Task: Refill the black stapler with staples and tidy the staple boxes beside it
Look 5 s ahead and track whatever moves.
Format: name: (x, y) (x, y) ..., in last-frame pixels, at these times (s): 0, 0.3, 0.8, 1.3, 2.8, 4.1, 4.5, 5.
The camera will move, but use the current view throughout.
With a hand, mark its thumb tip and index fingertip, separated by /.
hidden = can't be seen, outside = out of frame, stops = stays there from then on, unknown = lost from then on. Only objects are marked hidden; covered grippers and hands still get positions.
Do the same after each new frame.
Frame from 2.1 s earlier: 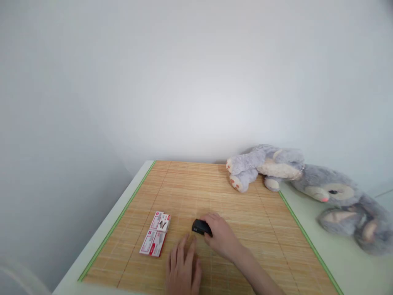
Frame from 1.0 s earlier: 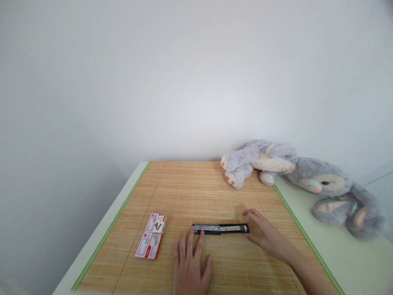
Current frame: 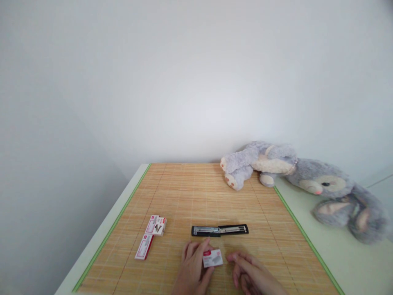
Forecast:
black stapler: (219, 230) (219, 230) (219, 230) (219, 230) (219, 230) (228, 238) stops
left hand: (211, 268)/(212, 241) (217, 266)/(220, 240) (210, 268)/(209, 246) (205, 263)/(205, 248) (212, 265)/(214, 251) (207, 249)/(205, 238) stops
right hand: (231, 251)/(226, 261) (232, 247)/(228, 260) (228, 265)/(224, 245) (222, 259)/(217, 250) (226, 262)/(221, 253) (214, 243)/(209, 243) (215, 243)/(210, 240) (222, 246)/(216, 242)

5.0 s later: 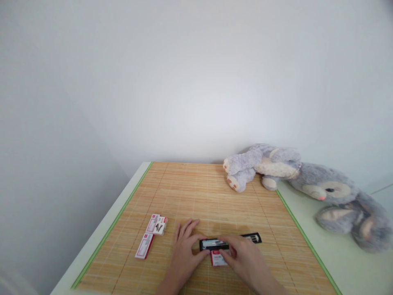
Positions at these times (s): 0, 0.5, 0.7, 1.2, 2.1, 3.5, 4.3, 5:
black stapler: (230, 242) (231, 243) (220, 243) (213, 241) (226, 237) (218, 241) stops
red and white staple box with grey picture: (219, 259) (219, 259) (219, 259) (219, 259) (203, 246) (210, 251) (210, 251) hidden
white staple box with red border: (153, 224) (153, 224) (153, 224) (153, 224) (153, 224) (153, 224) (206, 243) (209, 246)
left hand: (207, 252)/(207, 240) (208, 252)/(208, 239) (209, 252)/(209, 239) (210, 249)/(208, 236) (209, 266)/(206, 233) (155, 219)/(152, 218) (210, 241)/(207, 235) (178, 234)/(176, 233)
right hand: (224, 249)/(219, 244) (253, 247)/(248, 239) (235, 243)/(233, 236) (217, 247)/(214, 241) (223, 228)/(222, 221) (228, 231)/(222, 223) (223, 236)/(219, 226) (223, 237)/(219, 227)

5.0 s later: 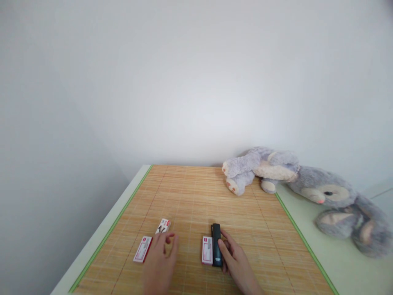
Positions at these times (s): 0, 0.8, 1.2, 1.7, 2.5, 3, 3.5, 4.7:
black stapler: (217, 245) (215, 246) (216, 245) (215, 245) (213, 244) (213, 242) (255, 243) (276, 246)
white staple box with red border: (142, 249) (205, 250) (207, 249) (205, 250) (205, 250) (205, 249) (248, 249) (269, 253)
small staple box with stapler picture: (163, 228) (163, 228) (163, 228) (163, 228) (203, 228) (204, 228) (243, 228) (260, 231)
left hand: (176, 238)/(175, 236) (208, 246)/(205, 233) (207, 242)/(206, 240) (167, 222)/(165, 222) (204, 224)/(204, 225) (205, 238)/(200, 225) (246, 240)/(238, 224) (262, 255)/(258, 230)
right hand: (221, 240)/(217, 231) (222, 244)/(218, 233) (212, 270)/(215, 235) (214, 269)/(216, 233) (214, 267)/(212, 236) (214, 264)/(211, 232) (257, 264)/(248, 243) (278, 270)/(268, 240)

